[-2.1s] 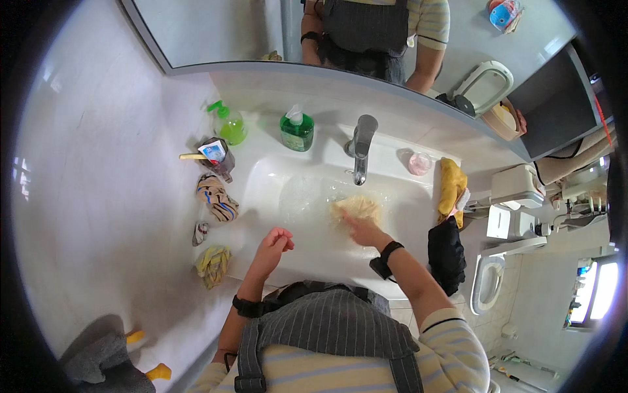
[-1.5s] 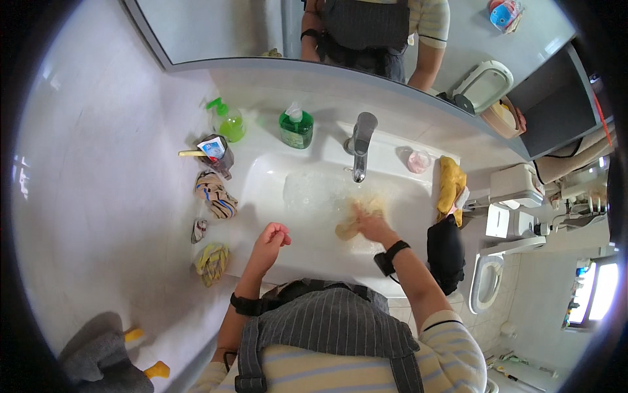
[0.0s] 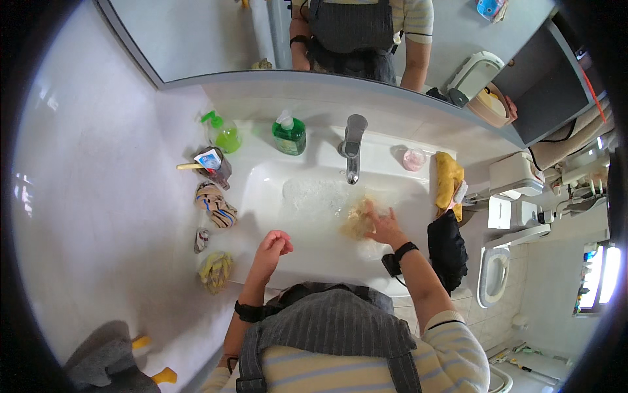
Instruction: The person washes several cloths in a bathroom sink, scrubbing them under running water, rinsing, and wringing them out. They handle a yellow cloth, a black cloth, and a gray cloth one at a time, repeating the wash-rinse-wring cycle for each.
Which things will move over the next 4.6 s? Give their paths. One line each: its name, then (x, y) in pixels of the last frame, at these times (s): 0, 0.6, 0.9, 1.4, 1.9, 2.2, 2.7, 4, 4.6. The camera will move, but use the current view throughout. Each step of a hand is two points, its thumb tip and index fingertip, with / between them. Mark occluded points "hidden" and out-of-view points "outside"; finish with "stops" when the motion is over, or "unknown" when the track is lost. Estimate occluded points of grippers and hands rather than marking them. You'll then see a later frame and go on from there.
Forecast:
pale yellow cloth: (359, 219) (360, 222) (363, 218) (363, 215) (367, 213) (366, 210) (324, 215) (340, 223) (324, 225)
left hand: (283, 239)/(289, 239) (283, 240)/(288, 239) (286, 240)/(291, 240) (285, 241)/(291, 241) (318, 236)/(320, 218) (359, 235)/(358, 204) (335, 219)/(336, 214) (340, 238)/(336, 238) (321, 234)/(320, 231)
right hand: (365, 238)/(367, 205) (370, 231)/(377, 199) (372, 228)/(375, 197) (363, 240)/(364, 209) (372, 220)/(364, 213) (375, 216)/(376, 204) (352, 255)/(336, 251) (344, 235)/(336, 219) (328, 232)/(328, 229)

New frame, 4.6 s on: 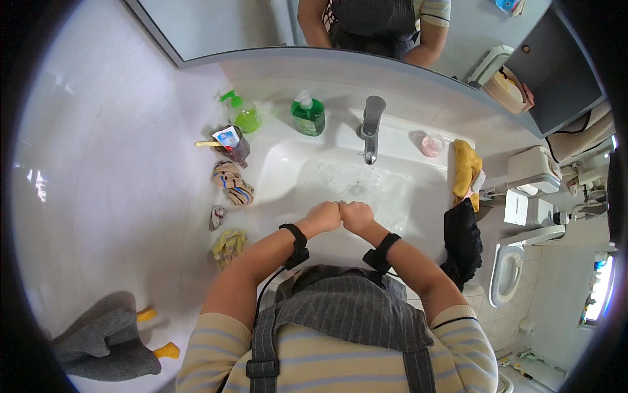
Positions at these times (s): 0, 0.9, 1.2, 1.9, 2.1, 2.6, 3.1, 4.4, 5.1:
pale yellow cloth: (341, 208) (338, 229) (286, 228) (233, 212) (246, 217) (244, 212) (243, 215) (234, 213) (234, 213)
black cloth: (462, 241) (462, 241) (462, 241) (462, 241) (462, 241) (462, 241) (462, 241) (354, 211) (355, 198)
left hand: (338, 217)/(336, 214) (331, 237)/(330, 224) (295, 240)/(282, 228) (244, 220)/(229, 212) (254, 225)/(241, 213) (243, 219)/(242, 206) (238, 218)/(239, 210) (341, 213)/(347, 192) (346, 199)/(340, 173)
right hand: (345, 216)/(345, 213) (354, 236)/(351, 218) (356, 212)/(354, 205) (401, 235)/(402, 231) (403, 239)/(401, 235) (400, 224)/(397, 221) (431, 221)/(438, 205) (355, 207)/(363, 190) (355, 204)/(369, 181)

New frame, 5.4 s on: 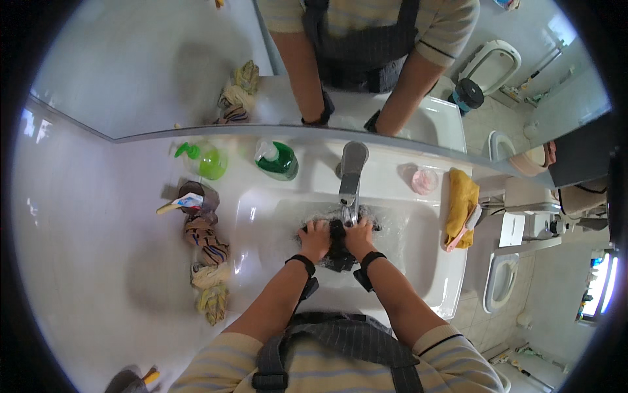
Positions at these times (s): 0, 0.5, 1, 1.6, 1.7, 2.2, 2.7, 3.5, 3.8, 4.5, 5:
black cloth: (338, 242) (342, 228) (340, 240) (339, 226) (336, 229) (334, 233) (336, 237) (332, 235) (344, 243) (330, 234) (339, 243)
left hand: (327, 238)/(327, 223) (337, 225)/(329, 206) (332, 240)/(333, 221) (333, 230)/(327, 210) (332, 238)/(330, 218) (330, 226)/(331, 217) (335, 239)/(325, 217) (312, 224)/(317, 213) (343, 250)/(336, 228) (322, 212)/(320, 207) (338, 250)/(337, 228)
right hand: (347, 238)/(347, 220) (352, 238)/(359, 217) (350, 229)/(349, 215) (349, 252)/(351, 224) (348, 250)/(345, 221) (346, 230)/(344, 216) (347, 254)/(344, 223) (353, 249)/(343, 226) (347, 254)/(355, 226) (337, 238)/(335, 225) (340, 240)/(346, 224)

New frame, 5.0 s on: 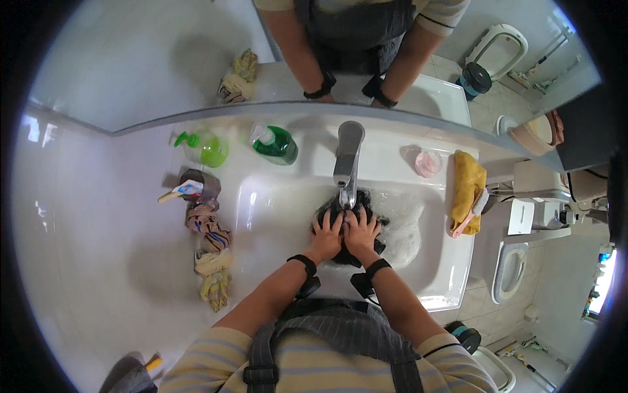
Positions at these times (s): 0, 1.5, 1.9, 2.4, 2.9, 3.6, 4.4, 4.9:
black cloth: (344, 229) (341, 226) (335, 243) (339, 245) (327, 243) (318, 242) (318, 255) (309, 244)
left hand: (342, 236)/(341, 214) (351, 213)/(336, 200) (335, 231)/(331, 219) (328, 244)/(323, 227) (317, 248)/(309, 234) (307, 238)/(293, 211) (298, 273)/(307, 253) (283, 233)/(269, 204)
right hand: (344, 226)/(350, 209) (351, 223)/(355, 207) (358, 243)/(377, 219) (342, 238)/(355, 203) (335, 257)/(343, 225) (325, 226)/(318, 222) (325, 253)/(334, 226) (326, 239)/(338, 216)

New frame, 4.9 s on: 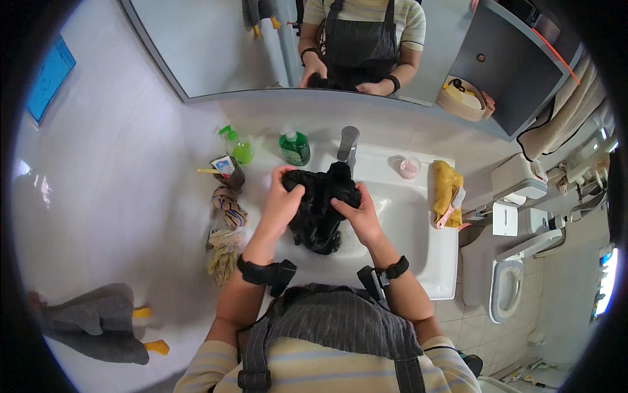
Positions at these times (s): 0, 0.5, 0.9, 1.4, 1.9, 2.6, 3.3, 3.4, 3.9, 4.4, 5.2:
black cloth: (320, 204) (336, 197) (355, 152) (371, 212) (358, 204) (343, 200) (346, 239) (342, 234) (346, 237) (335, 235) (320, 202)
left hand: (302, 188)/(295, 168) (319, 198)/(304, 165) (355, 208)/(343, 191) (354, 198)/(347, 179) (356, 207)/(353, 172) (351, 223)/(345, 192) (356, 248)/(361, 235) (351, 244)/(351, 233) (353, 246)/(358, 208) (351, 244)/(360, 215) (317, 188)/(299, 174)
right hand: (333, 203)/(342, 189) (340, 177)/(352, 158) (346, 142)/(366, 119) (404, 231)/(407, 220) (348, 219)/(361, 167) (343, 203)/(353, 176) (381, 230)/(362, 205) (377, 232)/(367, 212) (375, 237)/(379, 229) (355, 246)/(365, 246) (333, 241)/(353, 203)

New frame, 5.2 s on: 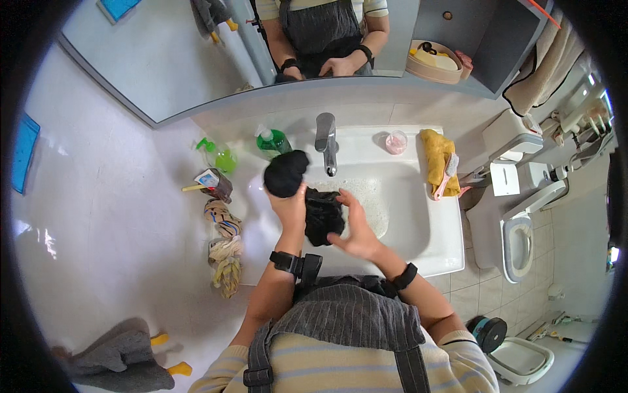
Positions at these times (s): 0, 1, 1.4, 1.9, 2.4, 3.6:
black cloth: (306, 196) (302, 179) (311, 168) (302, 182) (298, 179) (337, 219)
left hand: (301, 182)/(281, 172) (321, 194)/(320, 169) (325, 188)/(327, 167) (292, 171)/(305, 165) (311, 190)/(323, 175) (328, 257)/(342, 224)
right hand: (326, 233)/(340, 191) (331, 216)/(320, 192) (329, 212)/(338, 156) (328, 203)/(342, 178) (335, 221)/(326, 204) (337, 192)/(322, 200)

